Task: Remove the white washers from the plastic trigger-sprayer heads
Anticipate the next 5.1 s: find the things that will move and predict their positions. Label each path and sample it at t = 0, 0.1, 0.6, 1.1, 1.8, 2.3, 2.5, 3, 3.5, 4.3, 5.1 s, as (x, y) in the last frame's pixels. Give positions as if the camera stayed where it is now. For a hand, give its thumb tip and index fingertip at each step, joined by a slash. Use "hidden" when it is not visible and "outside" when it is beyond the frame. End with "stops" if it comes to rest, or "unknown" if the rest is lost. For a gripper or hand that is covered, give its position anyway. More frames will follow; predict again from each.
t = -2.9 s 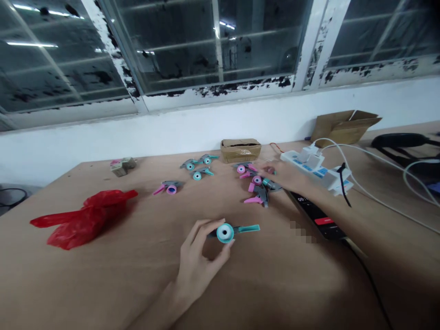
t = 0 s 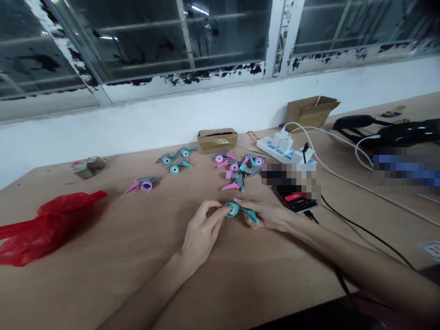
teal and gray trigger-sprayer head: (240, 210) (239, 211) (240, 213) (241, 212) (238, 210) (239, 208) (238, 210) (238, 210) (239, 203) (234, 211) (232, 219)
left hand: (220, 216)/(231, 211) (220, 216)/(231, 213) (220, 217)/(232, 215) (218, 219)/(232, 212) (218, 215)/(229, 209) (221, 214)/(231, 208) (219, 212)/(228, 212) (219, 213)/(227, 212) (233, 220)/(225, 199) (231, 217)/(231, 215) (220, 212)/(221, 242)
right hand: (235, 200)/(236, 209) (234, 201)/(236, 211) (233, 203)/(235, 212) (234, 201)/(233, 211) (234, 199)/(233, 208) (234, 198)/(234, 207) (233, 200)/(233, 209) (234, 199)/(232, 206) (237, 203)/(233, 195) (236, 207)/(233, 203) (239, 224)/(232, 215)

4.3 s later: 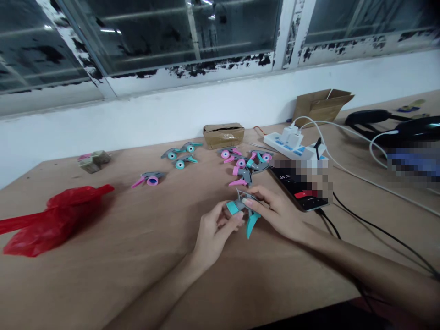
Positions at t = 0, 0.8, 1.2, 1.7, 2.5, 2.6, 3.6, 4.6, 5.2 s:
teal and gray trigger-sprayer head: (243, 207) (241, 214) (249, 214) (245, 218) (246, 214) (246, 215) (255, 211) (250, 216) (247, 213)
left hand: (240, 213)/(240, 211) (229, 208)/(230, 238) (236, 225)/(234, 216) (237, 225)/(236, 215) (242, 224)/(233, 211) (241, 225)/(234, 214) (237, 226)/(239, 221) (236, 226)/(241, 214) (237, 221)/(241, 212)
right hand: (246, 202)/(241, 198) (249, 221)/(241, 211) (250, 204)/(248, 210) (245, 209)/(245, 213) (247, 208)/(245, 207) (247, 209)/(245, 207) (251, 196)/(250, 207) (244, 206)/(241, 215) (242, 203)/(238, 218)

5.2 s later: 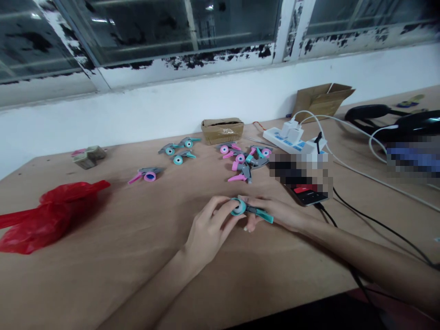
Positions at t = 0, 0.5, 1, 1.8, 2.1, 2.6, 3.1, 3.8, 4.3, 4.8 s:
teal and gray trigger-sprayer head: (247, 208) (244, 210) (242, 210) (243, 209) (242, 209) (241, 214) (241, 211) (260, 230) stops
white washer: (238, 206) (235, 210) (233, 209) (234, 209) (234, 209) hidden hidden (256, 231) stops
left hand: (236, 216)/(241, 207) (232, 217)/(237, 210) (233, 217)/(237, 210) (230, 212)/(236, 211) (230, 215)/(234, 207) (232, 219)/(238, 207) (233, 217)/(237, 208) (263, 249)/(255, 230) (260, 249)/(258, 232) (260, 247)/(260, 234)
right hand: (242, 198)/(237, 213) (247, 208)/(230, 200) (243, 219)/(230, 206) (243, 213)/(228, 204) (243, 214)/(229, 205) (244, 218)/(230, 211) (242, 216)/(234, 211) (249, 211)/(258, 225) (243, 214)/(258, 227) (241, 213)/(257, 227)

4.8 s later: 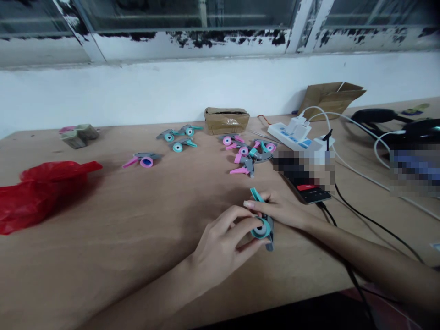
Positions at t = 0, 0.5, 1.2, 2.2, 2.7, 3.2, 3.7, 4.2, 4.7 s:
teal and gray trigger-sprayer head: (263, 225) (263, 227) (263, 230) (261, 226) (262, 224) (264, 202) (259, 211) (252, 208) (246, 198)
white washer: (260, 227) (259, 229) hidden hidden hidden (241, 205) (230, 210) (229, 210) (224, 208)
left hand: (262, 241)/(264, 229) (262, 243)/(261, 231) (257, 235)/(264, 240) (246, 230)/(252, 238) (247, 228)/(257, 231) (239, 215)/(247, 219) (228, 206)/(229, 208) (229, 206)/(229, 208) (226, 211)/(224, 209)
right hand: (244, 205)/(258, 221) (245, 209)/(259, 224) (243, 213)/(258, 224) (245, 211)/(256, 224) (245, 209)/(253, 220) (252, 187)/(261, 201) (246, 198)/(248, 181) (255, 223)/(245, 206) (249, 215)/(241, 198)

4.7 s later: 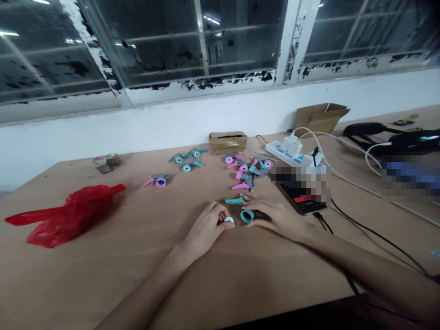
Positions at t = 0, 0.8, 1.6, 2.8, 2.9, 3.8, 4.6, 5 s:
teal and gray trigger-sprayer head: (247, 211) (246, 217) (248, 218) (245, 219) (245, 219) (251, 218) stops
white washer: (229, 220) (246, 220) (246, 221) hidden hidden (250, 221) stops
left hand: (231, 223)/(229, 221) (241, 219)/(245, 220) (244, 224)/(247, 221) (242, 227)/(244, 228) (243, 227)/(244, 228) (248, 232)/(250, 224) (249, 234)/(251, 219) (254, 233)/(254, 219)

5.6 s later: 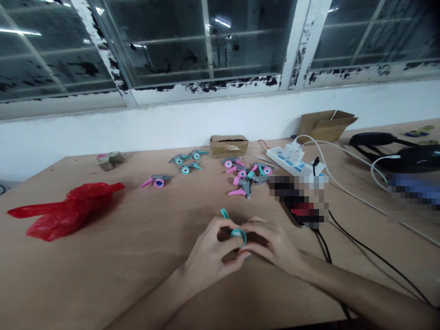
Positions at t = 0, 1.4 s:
left hand: (241, 253)/(245, 245) (237, 244)/(242, 246)

